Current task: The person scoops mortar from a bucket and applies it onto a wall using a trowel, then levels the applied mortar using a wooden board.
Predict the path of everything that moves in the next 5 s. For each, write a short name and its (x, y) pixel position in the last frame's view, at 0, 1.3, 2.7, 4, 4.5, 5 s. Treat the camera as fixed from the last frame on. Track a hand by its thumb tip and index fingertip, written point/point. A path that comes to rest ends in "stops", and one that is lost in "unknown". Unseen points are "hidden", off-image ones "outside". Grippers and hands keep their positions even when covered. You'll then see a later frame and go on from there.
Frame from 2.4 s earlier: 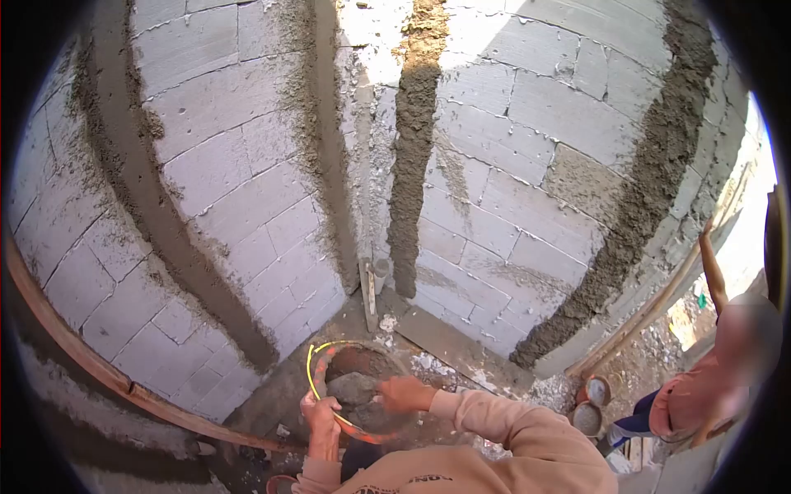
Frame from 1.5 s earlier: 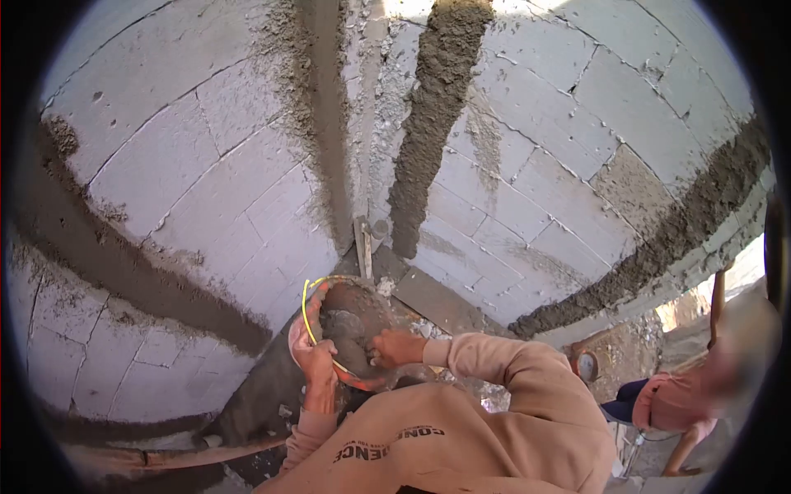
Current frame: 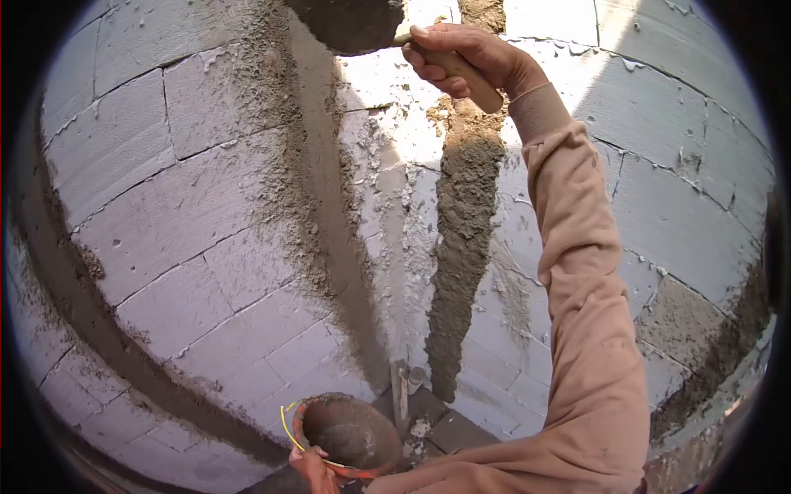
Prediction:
orange mortar bucket with yellow handle: (346, 436) outside (316, 430) outside (298, 477) (321, 430)
steel trowel with wooden handle: (393, 40) outside (490, 34) outside (308, 457) (273, 99)
left hand: (318, 448)/(308, 438) outside/(269, 479) (282, 440)/(279, 429) outside/(259, 482) (267, 480)/(262, 458) (289, 438)/(284, 422)
right hand: (413, 33)/(425, 65) outside (490, 34)/(495, 49) outside (325, 472)/(336, 455) (298, 86)/(329, 106)

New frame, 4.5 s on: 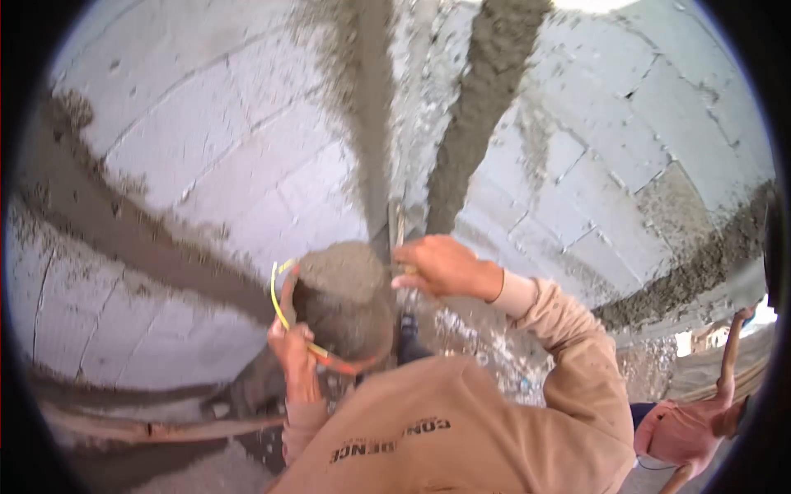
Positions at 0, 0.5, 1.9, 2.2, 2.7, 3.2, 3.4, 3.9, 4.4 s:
orange mortar bucket with yellow handle: (339, 315) (356, 253) (339, 335) (335, 330) (350, 282) (370, 223) (376, 208) (368, 229) (330, 318)
steel trowel with wooden handle: (373, 270) hidden (349, 340) (349, 344) (389, 254) hidden hidden outside (344, 330)
left hand: (305, 328)/(294, 301) (322, 268)/(313, 251) (330, 343)/(327, 308) (313, 337)/(306, 307) (320, 292)/(311, 265) (334, 232)/(330, 221) (340, 215)/(334, 209) (333, 237)/(324, 212) (316, 323)/(313, 298)

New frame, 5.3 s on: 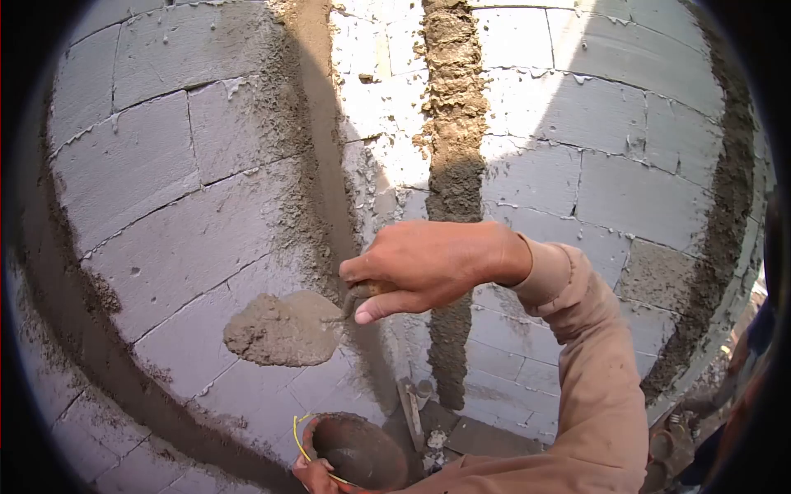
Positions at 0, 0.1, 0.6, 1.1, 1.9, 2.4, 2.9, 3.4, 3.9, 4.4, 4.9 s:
orange mortar bucket with yellow handle: (353, 453) (358, 434) (384, 395) (380, 392) (374, 397) (377, 384) (384, 379) (384, 413) (391, 481) outside outside
steel trowel with wooden handle: (319, 324) (325, 223) (489, 25) (449, 44) (440, 30) (453, 20) (441, 32) (492, 149) (402, 488) outside outside
left hand: (322, 459)/(316, 447) (328, 444)/(322, 433) (352, 409)/(346, 403) (352, 401)/(349, 397) (345, 403)/(343, 399) (345, 393)/(343, 389) (349, 393)/(348, 389) (351, 426)/(349, 420) (364, 481)/(364, 465) outside outside
right hand: (364, 323)/(378, 282) (373, 205)/(397, 194) (496, 28)/(497, 37) (464, 37)/(471, 43) (453, 10)/(451, 13) (467, 16)/(482, 13) (390, 12)/(390, 23) (503, 160)/(508, 171) outside/(409, 491) outside outside

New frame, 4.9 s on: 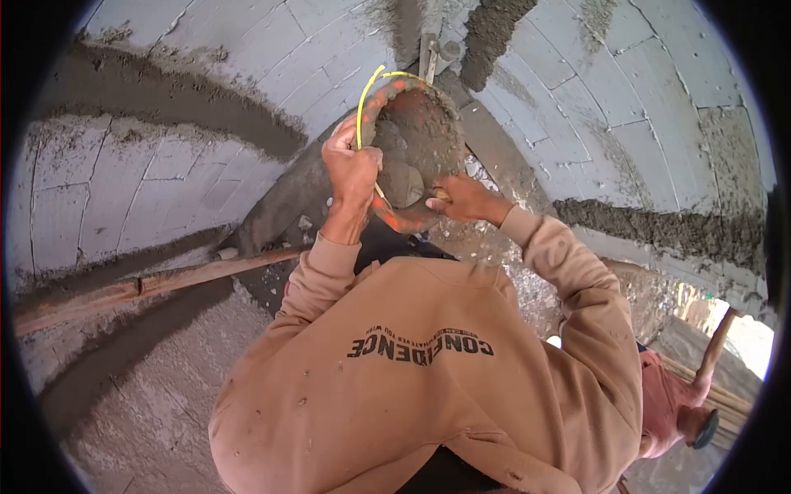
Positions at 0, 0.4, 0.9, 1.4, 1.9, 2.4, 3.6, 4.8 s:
orange mortar bucket with yellow handle: (405, 153) (377, 78) (369, 39) (373, 43) (358, 55) (365, 46) (407, 30) (398, 91)
steel trowel with wooden handle: (414, 190) (403, 109) (393, 57) (393, 91) (391, 53) outside hidden (428, 109)
left hand: (375, 155)/(376, 122) (340, 86)/(337, 59) (341, 45)/(336, 26) (348, 49)/(340, 27) (319, 62)/(315, 43) (317, 52)/(313, 44) (361, 39)/(359, 30) (364, 103)/(352, 74)
right hand: (432, 202)/(436, 187) (421, 127)/(435, 117) (415, 68)/(422, 56) (409, 93)/(416, 86) (414, 68)/(428, 59) outside unknown

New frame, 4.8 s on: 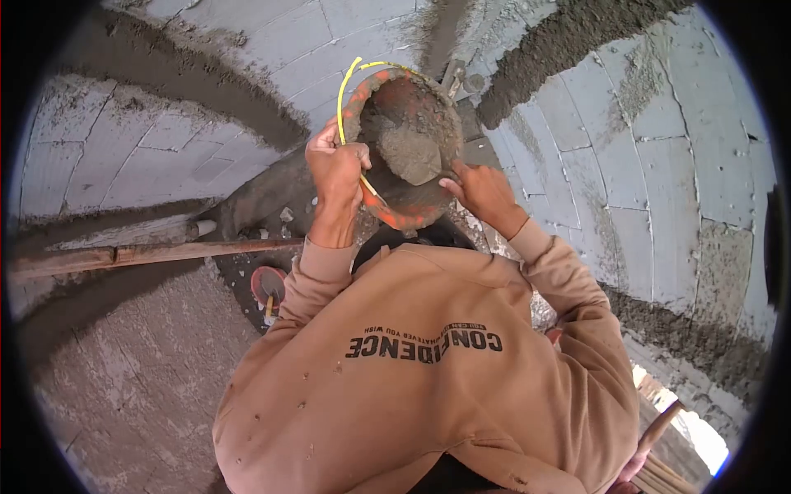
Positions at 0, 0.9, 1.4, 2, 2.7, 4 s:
orange mortar bucket with yellow handle: (400, 146) (422, 73) (425, 76) (429, 80) (401, 113) (427, 47)
steel trowel with wooden handle: (428, 163) hidden outside (497, 88) (434, 86) hidden
left hand: (362, 151)/(358, 114) (368, 77)/(372, 68) unknown

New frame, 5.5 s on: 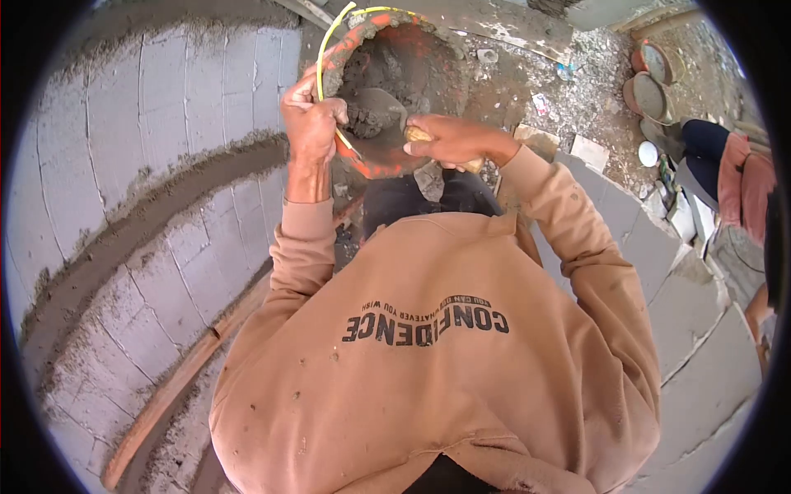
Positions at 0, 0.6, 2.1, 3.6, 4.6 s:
orange mortar bucket with yellow handle: (389, 93) (294, 240) (370, 310) (335, 317) (278, 151)
steel trowel with wooden handle: (393, 123) (345, 242) (376, 244) (350, 292) (334, 135)
left hand: (340, 108)/(338, 66) (301, 250)/(293, 242) (378, 328)/(372, 328) (346, 330)/(332, 327) (271, 184)/(246, 157)
right hand: (409, 137)/(417, 135) (335, 220)/(325, 213) (381, 244)/(382, 242) (355, 291)/(353, 287) (338, 136)/(355, 135)

